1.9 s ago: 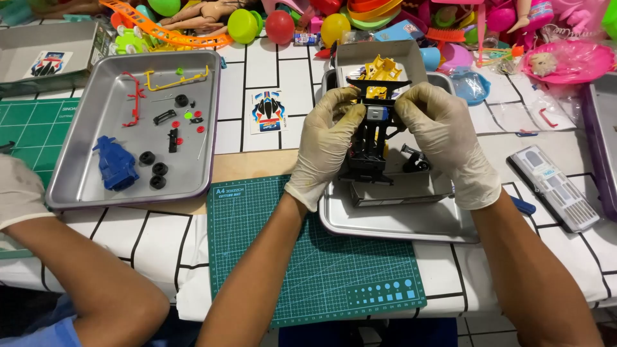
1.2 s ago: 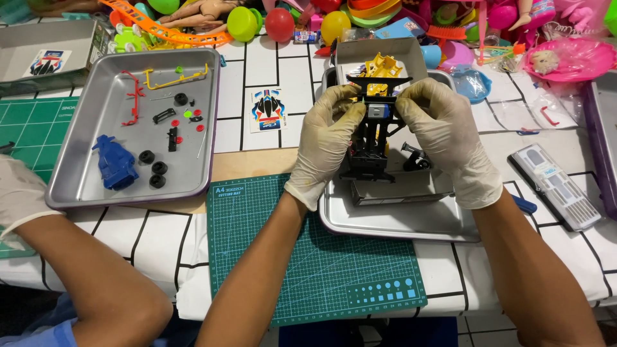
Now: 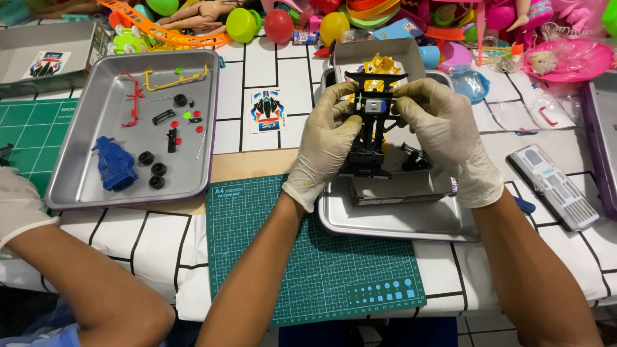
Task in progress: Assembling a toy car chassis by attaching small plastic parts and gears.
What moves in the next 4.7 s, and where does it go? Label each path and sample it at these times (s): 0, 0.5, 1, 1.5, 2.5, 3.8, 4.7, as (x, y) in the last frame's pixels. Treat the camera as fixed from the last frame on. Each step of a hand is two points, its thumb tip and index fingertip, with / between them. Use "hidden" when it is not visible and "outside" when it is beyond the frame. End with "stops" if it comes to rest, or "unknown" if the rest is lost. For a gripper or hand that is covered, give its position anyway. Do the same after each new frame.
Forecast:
black toy car chassis: (369, 126) (349, 115) (351, 115) (351, 116) (360, 119) (373, 123) (370, 120)
left hand: (358, 117)/(359, 81) (331, 109)/(325, 81) (336, 108)/(329, 81) (337, 108)/(332, 79) (349, 107)/(345, 80) (369, 116)/(367, 85) (356, 109)/(354, 80)
right hand: (397, 101)/(397, 96) (390, 137)/(388, 127) (380, 158)/(381, 143) (403, 124)/(403, 116) (409, 100)/(397, 91) (400, 101)/(404, 84) (393, 109)/(400, 87)

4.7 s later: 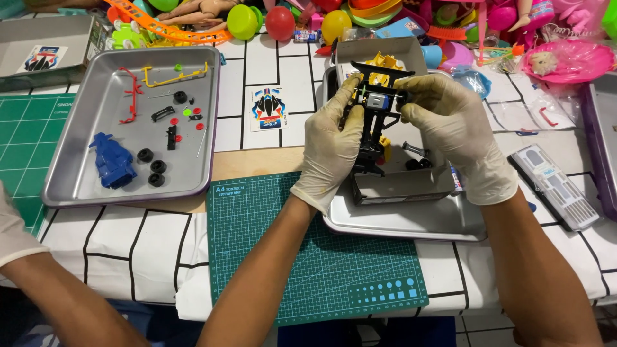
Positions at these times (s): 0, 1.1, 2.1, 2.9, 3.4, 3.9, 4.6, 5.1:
black toy car chassis: (373, 119) (372, 120) (374, 119) (371, 119) (372, 120) (355, 110) (355, 112) (343, 103)
small black wheel: (402, 97) (403, 98) (407, 95) (404, 96) (405, 96) (371, 74) (353, 67) (328, 59)
small black wheel: (412, 165) (412, 165) (412, 165) (412, 165) (412, 165) (412, 141) (413, 106) (409, 102)
left hand: (359, 108)/(357, 78) (357, 107)/(356, 80) (359, 106)/(356, 78) (358, 107)/(355, 90) (359, 107)/(355, 88) (342, 101)/(326, 78) (338, 94)/(327, 88) (314, 83)/(288, 80)
right hand: (397, 107)/(403, 85) (395, 102)/(398, 85) (400, 101)/(403, 86) (395, 102)/(401, 87) (399, 101)/(403, 87) (407, 162)/(417, 153) (412, 118)/(409, 98) (406, 118)/(399, 92)

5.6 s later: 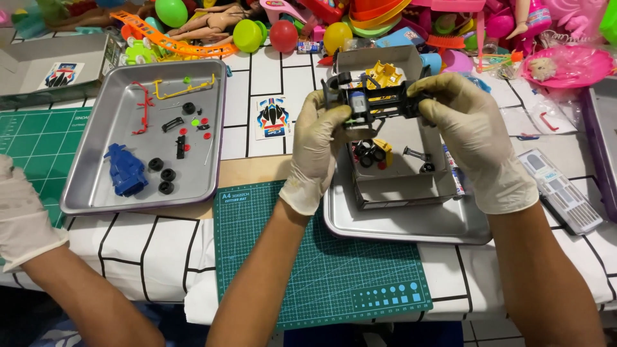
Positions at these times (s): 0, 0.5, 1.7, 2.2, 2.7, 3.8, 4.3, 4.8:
black toy car chassis: (378, 101) (398, 116) (372, 84) stops
small black wheel: (344, 78) hidden (336, 108) (335, 109) (334, 108) (339, 112) stops
small black wheel: (421, 102) hidden (388, 120) (388, 120) (387, 120) (391, 115) stops
left hand: (348, 108)/(338, 93) (381, 143)/(380, 100) (371, 116)/(351, 85) (369, 115)/(352, 86) (368, 115)/(349, 85) (370, 111)/(359, 98) (371, 111)/(365, 94) (370, 112)/(365, 95)
right hand: (419, 107)/(418, 91) (426, 99)/(427, 80) (391, 125)/(392, 111) (391, 125)/(390, 112) (390, 125)/(389, 112) (396, 118)/(394, 105) stops

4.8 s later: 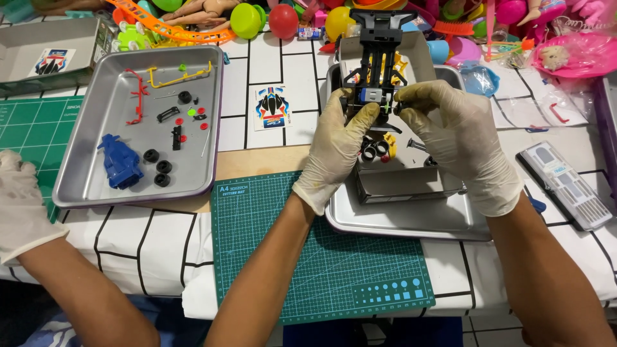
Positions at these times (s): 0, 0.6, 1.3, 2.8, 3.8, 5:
black toy car chassis: (376, 73) (379, 71) (378, 74) (369, 70) (370, 74) (354, 71)
small black wheel: (398, 107) (401, 108) (403, 108) (412, 105) (405, 112) (401, 93)
left hand: (376, 102)/(370, 83) (377, 102)/(371, 86) (376, 103)/(371, 86) (381, 118)/(361, 90) (381, 113)/(369, 87) (384, 108)/(367, 73)
right hand: (404, 111)/(401, 94) (405, 111)/(404, 96) (409, 110)/(409, 97) (412, 115)/(414, 88) (408, 111)/(402, 98) (405, 109)/(405, 77)

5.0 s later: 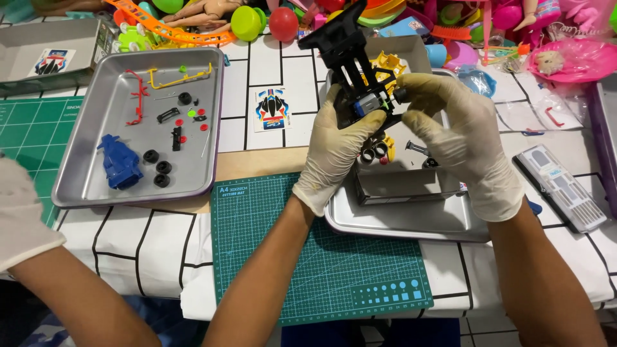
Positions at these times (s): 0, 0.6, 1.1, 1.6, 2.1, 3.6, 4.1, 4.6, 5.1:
black toy car chassis: (354, 73) (369, 93) (371, 96) (370, 98) (359, 98) (358, 96) (346, 95) (356, 101) (370, 106)
small black wheel: (399, 94) (409, 84) (413, 84) (412, 85) (402, 94) (384, 124) (378, 120) (382, 134) (392, 139)
small black wheel: (430, 164) hidden hidden hidden hidden hidden hidden (414, 109) (415, 98)
left hand: (383, 110)/(366, 75) (380, 109)/(369, 141) (380, 111)/(362, 145) (382, 111)/(363, 147) (363, 106)/(356, 132) (366, 96)/(365, 114) (324, 100)/(345, 105) (341, 101)/(360, 104) (356, 96)/(365, 97)
right hand: (403, 110)/(403, 79) (382, 142)/(413, 64) (385, 144)/(410, 66) (385, 141)/(410, 71) (373, 152)/(412, 58) (429, 171)/(429, 156) (425, 163)/(427, 156) (409, 119)/(409, 99) (413, 114)/(417, 85)

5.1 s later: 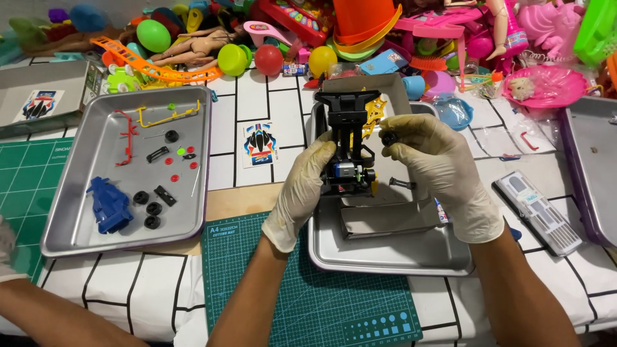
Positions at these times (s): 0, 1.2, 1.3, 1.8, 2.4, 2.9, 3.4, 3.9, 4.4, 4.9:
black toy car chassis: (347, 145) (307, 137) (304, 135) (311, 134) (317, 138) (318, 141) (342, 153) (349, 158) (349, 156) (360, 158)
small black wheel: (369, 175) (335, 156) (332, 156) (339, 159) (341, 163) (343, 164) (365, 188) (363, 201) (366, 198) (372, 198)
small black wheel: (389, 137) (410, 196) stops
left hand: (332, 139)/(343, 134) (293, 131)/(290, 120) (292, 131)/(290, 119) (302, 130)/(301, 113) (310, 128)/(312, 114) (309, 131)/(321, 121) (324, 136)/(332, 125) (335, 142)/(340, 128) (334, 142)/(336, 126) (345, 146)/(347, 124)
right hand: (388, 150)/(391, 122) (395, 168)/(391, 164) (401, 178)/(392, 178) (393, 216)/(394, 195) (395, 210)/(393, 193) (395, 204)/(382, 204) (400, 144)/(387, 141) (401, 138)/(394, 137) (404, 136)/(395, 137) (387, 142)/(395, 137)

